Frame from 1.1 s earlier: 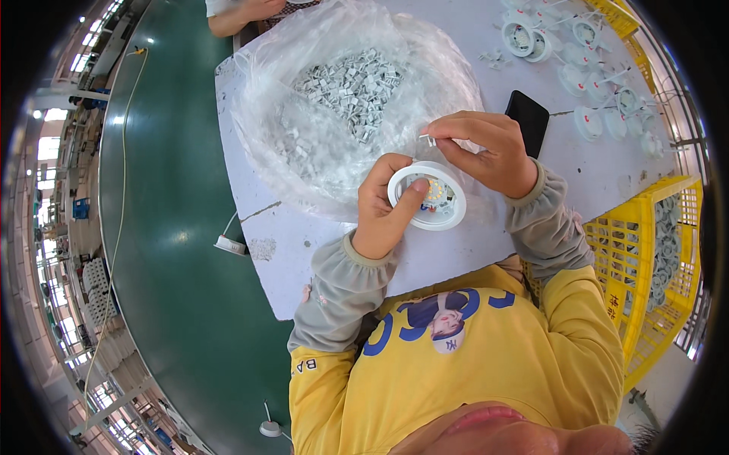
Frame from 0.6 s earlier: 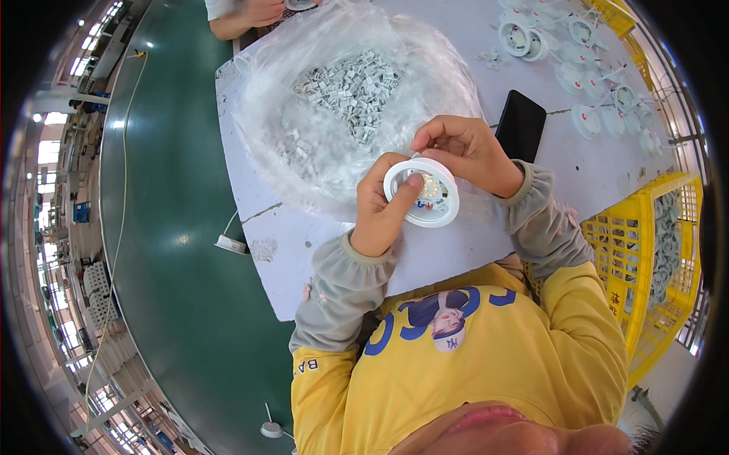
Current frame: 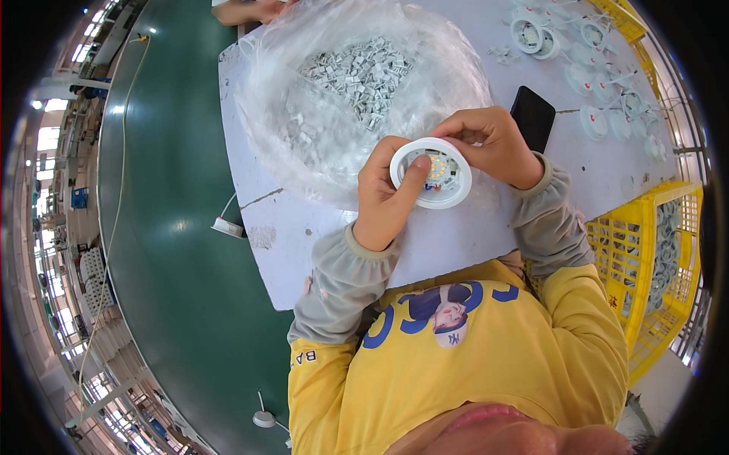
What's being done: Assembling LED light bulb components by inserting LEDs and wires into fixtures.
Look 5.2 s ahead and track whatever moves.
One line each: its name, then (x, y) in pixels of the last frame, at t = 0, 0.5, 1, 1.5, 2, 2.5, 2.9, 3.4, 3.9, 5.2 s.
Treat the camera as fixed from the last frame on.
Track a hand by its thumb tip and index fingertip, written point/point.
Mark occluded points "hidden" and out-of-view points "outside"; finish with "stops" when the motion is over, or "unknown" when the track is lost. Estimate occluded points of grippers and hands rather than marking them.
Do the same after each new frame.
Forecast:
round white LED light fixture with wire: (431, 173) (446, 173) (439, 171) (441, 177) (451, 174) (451, 176) (446, 175) (419, 170) (420, 186) (420, 186)
left hand: (425, 159)/(423, 156) (434, 162)/(430, 169) (431, 155)/(426, 142) (433, 164)/(433, 149) (439, 163)/(437, 152) (423, 150)/(437, 154) (423, 146)/(437, 151) (395, 151)/(405, 143) (383, 150)/(426, 161) (385, 148)/(426, 143)
right hand: (443, 144)/(433, 140) (445, 138)/(445, 138) (450, 136)/(448, 139) (458, 141)/(449, 144) (455, 163)/(456, 156) (454, 165)/(457, 157) (452, 163)/(458, 157) (447, 157)/(444, 148) (445, 168)/(421, 154) (443, 172)/(444, 160)

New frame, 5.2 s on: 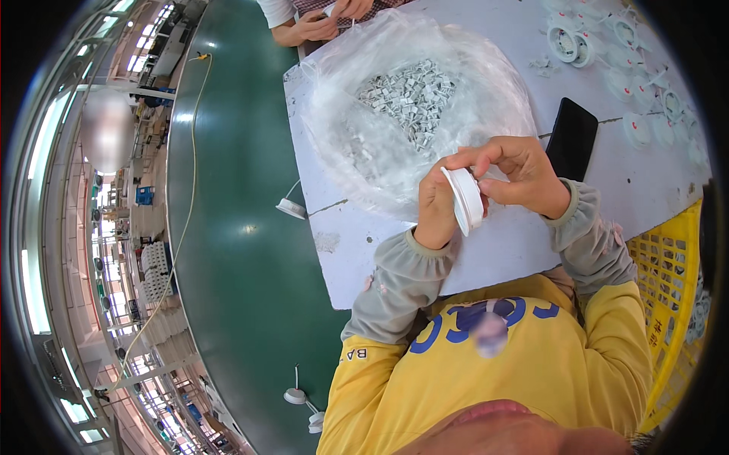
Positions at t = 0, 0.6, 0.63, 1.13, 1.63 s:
round white LED light fixture with wire: (464, 199) (386, 192) (383, 196) hidden (681, 110)
small white plastic clip: hidden hidden hidden (396, 162) (411, 141)
left hand: (431, 165)/(471, 159) (391, 184)/(404, 169) (390, 183)/(398, 164) (377, 171)/(396, 164) (409, 157)/(417, 148)
right hand: (482, 186)/(482, 174) (457, 210)/(449, 206) (455, 209)/(448, 208) unknown

